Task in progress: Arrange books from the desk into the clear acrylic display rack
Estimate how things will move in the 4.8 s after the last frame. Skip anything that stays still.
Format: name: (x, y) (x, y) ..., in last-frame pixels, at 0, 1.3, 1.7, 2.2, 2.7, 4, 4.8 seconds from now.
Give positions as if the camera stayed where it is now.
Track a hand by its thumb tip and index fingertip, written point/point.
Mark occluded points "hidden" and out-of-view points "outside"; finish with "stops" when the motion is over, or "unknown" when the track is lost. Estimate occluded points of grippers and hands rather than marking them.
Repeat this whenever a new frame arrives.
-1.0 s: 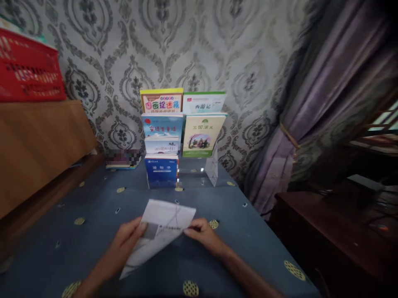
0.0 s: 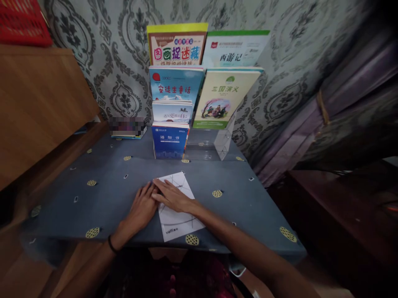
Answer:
white booklet with grey line pattern: (178, 209) (178, 209) (178, 209) (178, 209) (184, 201) (228, 105) (219, 119)
left hand: (156, 198)/(160, 186) (163, 189)/(166, 179) (159, 186)/(160, 177) (154, 177)/(153, 173) (167, 187)/(167, 183) (207, 101)/(208, 99) (201, 115)/(202, 111)
right hand: (150, 197)/(151, 181) (173, 189)/(172, 177) (158, 246)/(149, 230) (162, 247)/(151, 237) (194, 193)/(194, 182) (243, 105)/(240, 111) (239, 114)/(234, 107)

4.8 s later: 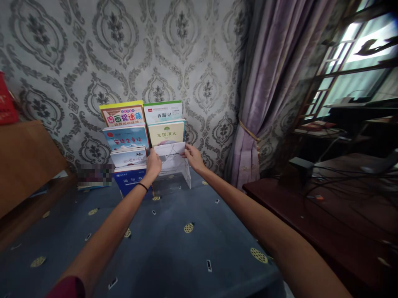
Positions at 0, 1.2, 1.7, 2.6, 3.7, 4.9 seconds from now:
white booklet with grey line pattern: (170, 156) (173, 160) (172, 158) (172, 161) (162, 164) (162, 164)
left hand: (156, 156)/(157, 152) (157, 161)/(160, 150) (154, 151)/(159, 147) (157, 158)/(159, 148) (104, 197)/(102, 192) (96, 181)/(99, 181)
right hand: (183, 150)/(180, 146) (188, 150)/(187, 147) (184, 147)/(182, 147) (186, 152)/(186, 144) (118, 247)/(118, 249) (121, 248)/(121, 250)

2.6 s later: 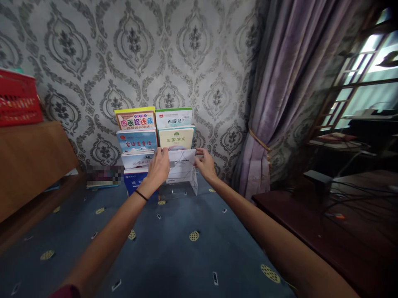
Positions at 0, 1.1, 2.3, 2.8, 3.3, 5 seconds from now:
white booklet with grey line pattern: (180, 166) (173, 171) stops
magenta and purple book: (104, 175) (104, 175) (102, 176) (107, 213) (120, 234) (138, 235)
left hand: (166, 162)/(168, 153) (111, 197)/(110, 192) (104, 180)/(107, 180) (111, 195)/(109, 197) (112, 216)/(107, 220) (122, 232)/(127, 220)
right hand: (194, 158)/(194, 150) (123, 248)/(122, 251) (125, 250)/(125, 252) (123, 248)/(122, 253) (132, 238)/(124, 238) (143, 235)/(140, 228)

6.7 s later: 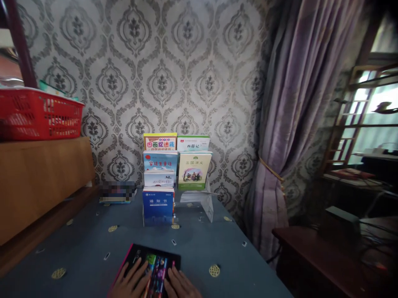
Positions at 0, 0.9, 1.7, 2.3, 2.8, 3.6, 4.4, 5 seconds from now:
magenta and purple book: (151, 272) (155, 265) (165, 283) stops
left hand: outside/(153, 273) (138, 234)/(139, 251) (145, 260)/(152, 249) (149, 263)/(154, 247) outside/(152, 270) (153, 285)/(155, 263) (158, 284)/(154, 262) (157, 284)/(155, 261)

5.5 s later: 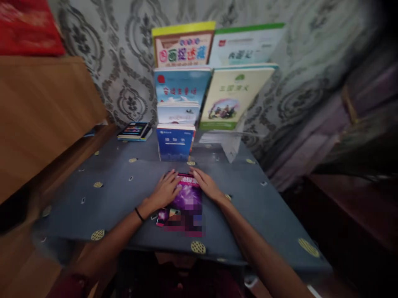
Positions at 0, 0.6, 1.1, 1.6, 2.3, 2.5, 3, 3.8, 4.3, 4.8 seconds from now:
left hand: (181, 188)/(183, 179) (194, 194)/(201, 188) (192, 222)/(204, 218) (180, 207)/(188, 200) (176, 200)/(180, 191) (176, 200)/(180, 190) (173, 191)/(178, 182) (164, 176)/(173, 170) stops
right hand: (193, 173)/(187, 169) (197, 169)/(189, 165) (196, 169)/(188, 167) (186, 178)/(183, 174) (176, 185)/(176, 175) (182, 186)/(181, 176) (196, 189)/(194, 180) (165, 205)/(158, 197) (167, 237)/(153, 232) (191, 247)/(176, 238)

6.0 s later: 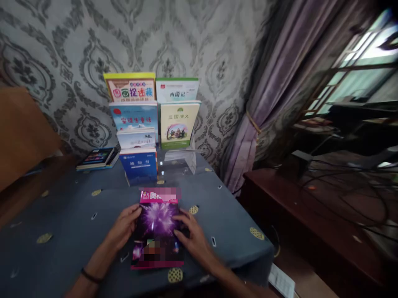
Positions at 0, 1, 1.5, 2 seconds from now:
magenta and purple book: (158, 228) (183, 146) (181, 132) (181, 140)
left hand: (147, 209)/(149, 208) (176, 136)/(168, 138) (170, 130)/(170, 129) (167, 138)/(168, 141)
right hand: (175, 230)/(172, 220) (196, 141)/(199, 135) (193, 133)/(194, 130) unknown

